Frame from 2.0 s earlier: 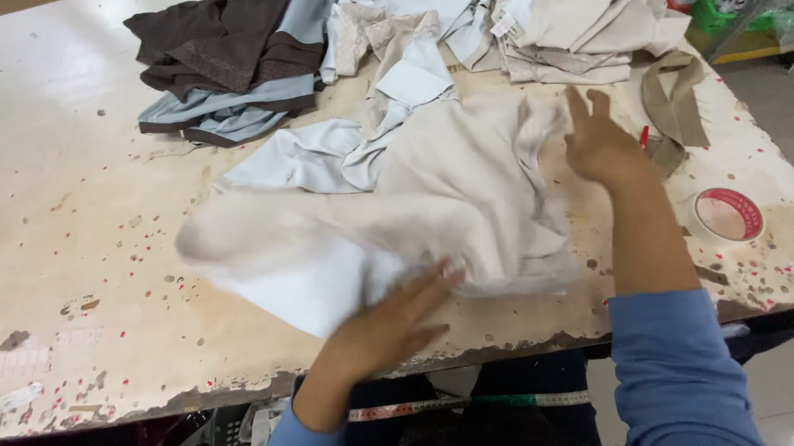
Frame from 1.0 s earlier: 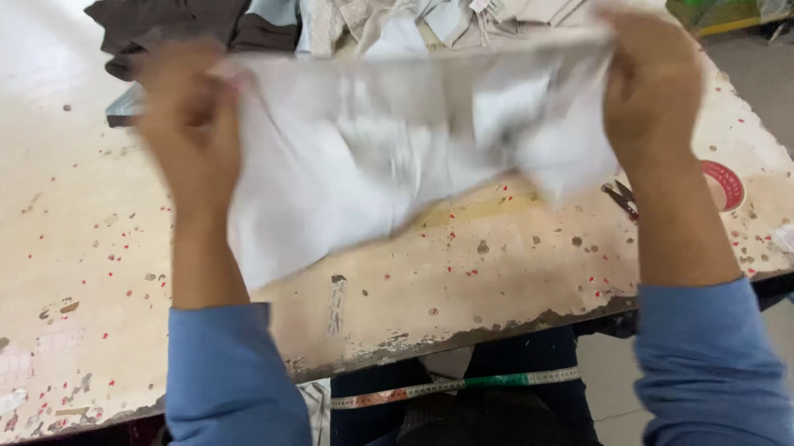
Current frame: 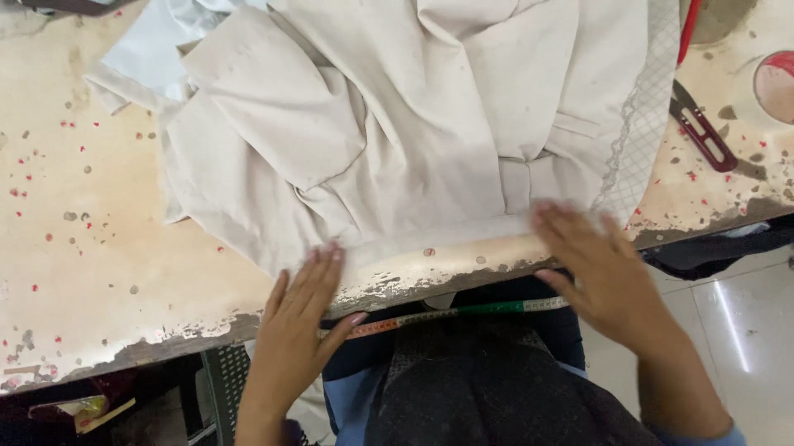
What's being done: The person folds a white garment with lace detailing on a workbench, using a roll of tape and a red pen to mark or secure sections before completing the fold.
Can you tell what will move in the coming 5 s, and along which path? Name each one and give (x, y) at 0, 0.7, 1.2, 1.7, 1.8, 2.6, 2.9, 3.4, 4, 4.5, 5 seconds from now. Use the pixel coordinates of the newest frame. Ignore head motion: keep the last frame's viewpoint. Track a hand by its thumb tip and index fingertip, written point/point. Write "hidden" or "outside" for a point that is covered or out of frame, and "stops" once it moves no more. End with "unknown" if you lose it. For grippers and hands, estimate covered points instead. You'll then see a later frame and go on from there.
cream shirt with lace trim: (416, 130) (410, 160) (414, 165) (430, 142) (435, 143) (440, 158) (465, 128) (402, 155) (372, 166) (356, 163) (352, 182)
left hand: (366, 321)/(343, 254) (323, 329)/(261, 273) (322, 334)/(311, 297) (250, 244)/(257, 248) (246, 242)/(256, 248) (359, 282)/(365, 242) (491, 210)/(533, 204) (187, 179)/(187, 181) (119, 198)/(128, 204) (179, 237)/(156, 235) (92, 200)/(104, 228)
right hand: (537, 271)/(533, 213) (586, 264)/(579, 232) (579, 268)/(581, 243) (593, 157)/(600, 146) (603, 150)/(607, 143) (713, 213)/(660, 210) (659, 297)/(624, 271) (530, 193)/(515, 169) (616, 270)/(594, 237) (569, 167)/(559, 164) (544, 169)/(530, 147)

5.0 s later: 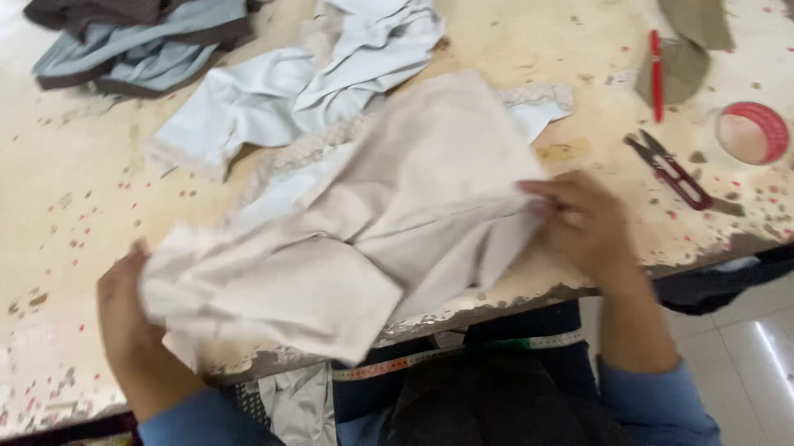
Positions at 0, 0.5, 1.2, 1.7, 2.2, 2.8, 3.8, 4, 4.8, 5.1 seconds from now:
cream shirt with lace trim: (366, 223) (366, 212) (286, 34) (346, 234) (365, 231) (384, 233) (399, 257) (404, 260) (367, 226) (397, 245)
left hand: (142, 245)/(149, 270) (185, 264)/(203, 299) outside (193, 314)/(146, 278) (271, 304)/(225, 284) (299, 299)/(264, 261) (278, 261)/(272, 247) (318, 339)/(336, 327) (112, 210)/(123, 191) (246, 336)/(249, 312)
right hand: (539, 206)/(525, 187) (552, 209)/(542, 192) unknown

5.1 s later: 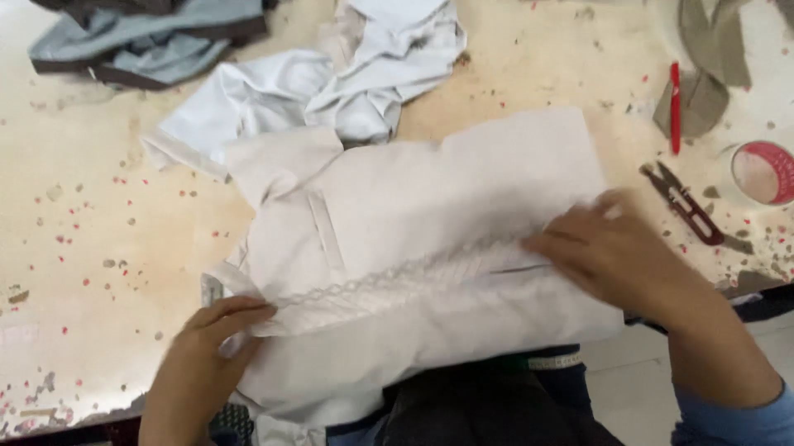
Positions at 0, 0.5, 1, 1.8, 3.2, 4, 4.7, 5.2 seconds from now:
cream shirt with lace trim: (422, 254) (412, 257) (414, 234) (397, 230) (433, 235) (444, 244) (434, 246) (451, 280)
left hand: (260, 338)/(265, 313) (274, 210)/(258, 173) (283, 281)/(265, 248) (277, 325)/(272, 327) (279, 305)/(264, 332) (280, 307)/(275, 328) (272, 310)/(269, 329) (290, 313)/(280, 332)
right hand: (548, 253)/(525, 232) (520, 226)/(524, 174) (505, 212)/(499, 162) (309, 310)/(283, 304) (639, 204)/(620, 186) (609, 195)/(619, 190) (620, 197)/(627, 191) (639, 279)/(670, 251)

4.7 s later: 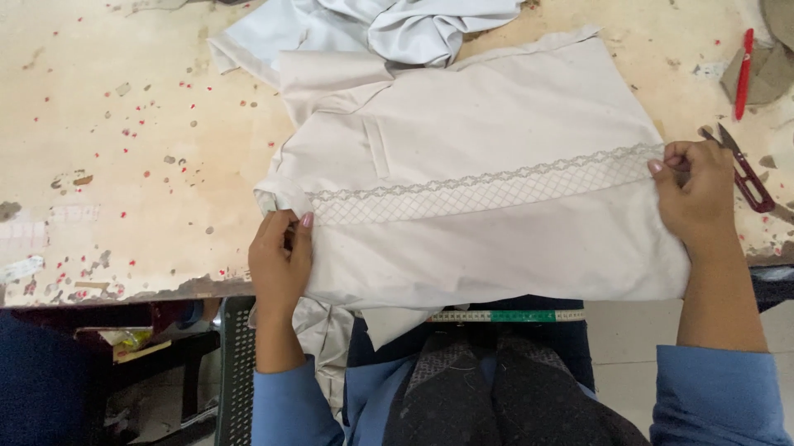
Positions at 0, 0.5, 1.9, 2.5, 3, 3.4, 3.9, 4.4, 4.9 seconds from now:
cream shirt with lace trim: (465, 186) (479, 216) (482, 192) (476, 218) outside (448, 167) (464, 163) (467, 162) (465, 185)
left hand: (307, 219)/(302, 237) (322, 225)/(310, 243) (330, 211)/(328, 216) (316, 308)/(290, 317) outside (299, 293)/(312, 259) (494, 279)/(495, 219) (499, 282)/(499, 220) (239, 243)/(203, 241)
right hand: (658, 167)/(666, 160) (665, 241)/(703, 215) (377, 232)/(347, 231) (394, 143)/(335, 136) outside (624, 308)/(610, 282) (640, 236)/(682, 188) (678, 242)/(687, 207) (639, 242)/(655, 196)

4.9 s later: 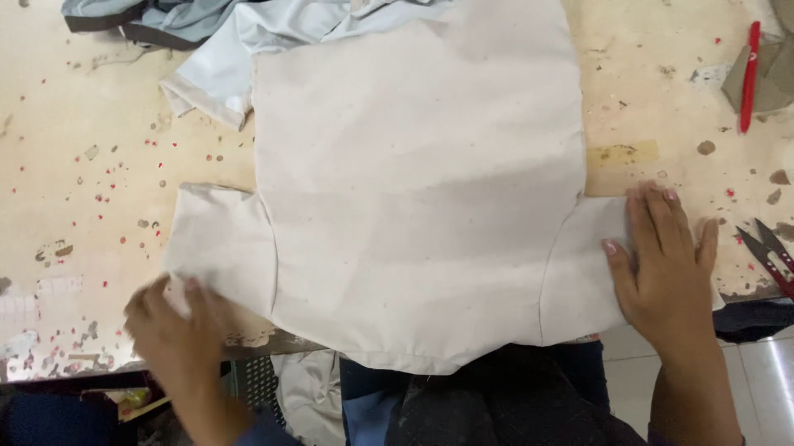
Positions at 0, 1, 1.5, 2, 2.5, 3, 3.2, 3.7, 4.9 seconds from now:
cream shirt with lace trim: (422, 198) (484, 189) (469, 186) (463, 130) (462, 107) (456, 108) (453, 112) (454, 112) (463, 137)
left hand: (203, 276)/(168, 276) (460, 378)/(452, 367) (403, 278)/(380, 258) (360, 148)/(395, 146) (377, 159)/(380, 157) (393, 172)/(387, 169) (393, 172)/(389, 169) (381, 156)/(390, 169) (340, 224)/(343, 153)
right hand: (608, 246)/(624, 194) (707, 229)/(758, 199) (508, 298)/(493, 254) (460, 170)/(456, 167) (486, 118)/(480, 123) (487, 115)/(484, 120) (486, 115)/(482, 121) (486, 115)/(482, 122) (452, 248)/(431, 238)

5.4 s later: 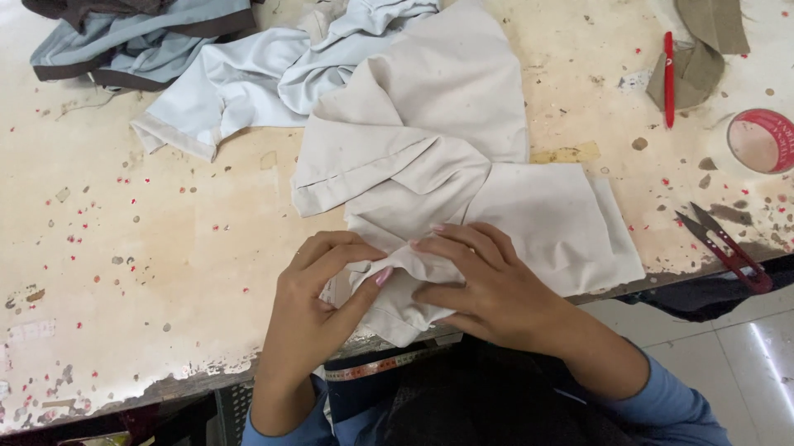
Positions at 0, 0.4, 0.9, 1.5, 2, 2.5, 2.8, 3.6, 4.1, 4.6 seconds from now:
cream shirt with lace trim: (440, 167) (448, 170) (451, 172) (452, 172) (455, 162) (456, 155) (461, 156) (457, 159) (455, 156) (451, 156)
left hand: (385, 275)/(387, 258) (411, 305)/(407, 303) (409, 315)/(409, 309) (387, 323)/(385, 320) (372, 250)/(359, 237) (371, 268)/(355, 251) (375, 282)/(371, 275) (371, 294)/(363, 302) (392, 271)/(389, 237) (451, 283)/(450, 272)
right hand: (437, 312)/(418, 298) (432, 292)/(428, 290) (451, 312)/(439, 294) (495, 282)/(484, 271) (471, 293)/(483, 269) (499, 263)/(499, 257) (497, 257)/(509, 258) (502, 250)/(499, 229) (489, 253)/(478, 249) (517, 274)/(506, 262)

